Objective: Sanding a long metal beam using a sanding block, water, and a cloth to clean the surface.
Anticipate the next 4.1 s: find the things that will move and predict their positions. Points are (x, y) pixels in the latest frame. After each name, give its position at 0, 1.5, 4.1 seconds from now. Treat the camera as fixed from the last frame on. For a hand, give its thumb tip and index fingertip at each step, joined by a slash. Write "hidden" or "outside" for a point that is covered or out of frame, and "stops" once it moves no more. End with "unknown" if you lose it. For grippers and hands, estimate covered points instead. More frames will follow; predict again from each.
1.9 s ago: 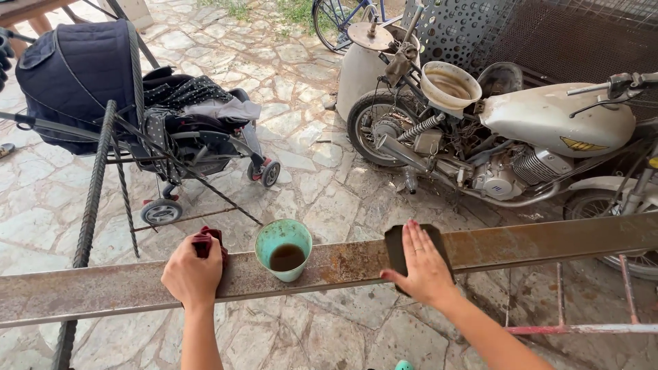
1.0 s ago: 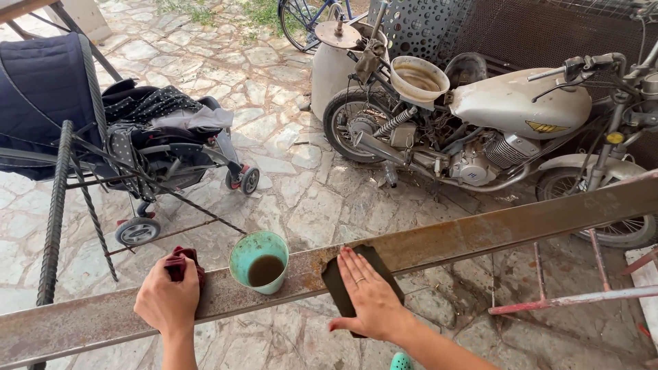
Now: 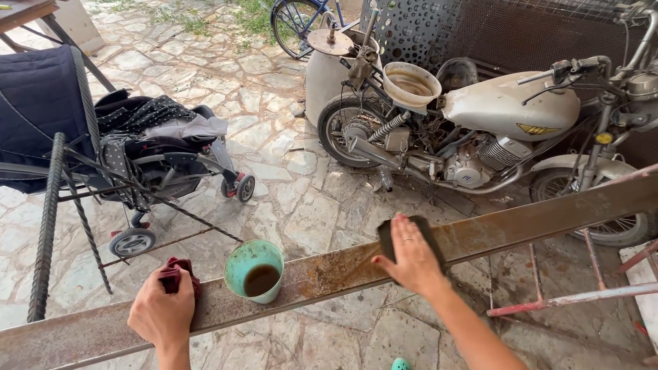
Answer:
dark sandpaper sheet: (411, 247) (412, 251) (469, 237)
dark red cloth: (180, 279) (175, 280) (152, 280)
left hand: (177, 268)/(169, 270) (171, 267)/(163, 271) (149, 266)/(140, 277)
right hand: (366, 266)/(386, 223) (370, 285)/(388, 232) (436, 258)/(445, 215)

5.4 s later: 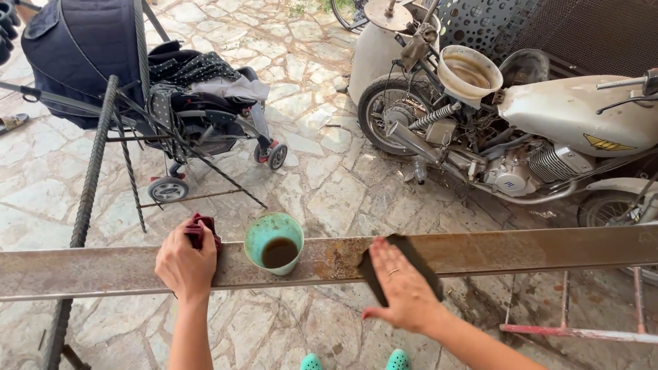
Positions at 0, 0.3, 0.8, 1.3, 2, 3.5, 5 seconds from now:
dark sandpaper sheet: (400, 270) (375, 279) (406, 264) (413, 259) (439, 259) (438, 284) (526, 249)
right hand: (356, 313)/(373, 247) (334, 322)/(348, 255) (363, 284)/(390, 231) (368, 272)/(397, 227) (393, 277)/(419, 226) (390, 322)/(415, 254) (477, 269)/(500, 226)

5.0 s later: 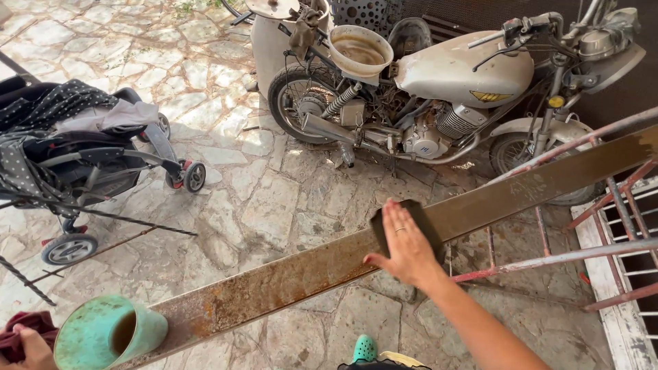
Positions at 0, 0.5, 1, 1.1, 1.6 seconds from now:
dark sandpaper sheet: (406, 232) (401, 253) (380, 274) (418, 254) (272, 284)
right hand: (365, 269)/(383, 214) (368, 299)/(379, 229) (347, 326)/(351, 252) (380, 288)/(392, 227) (225, 327)/(246, 258)

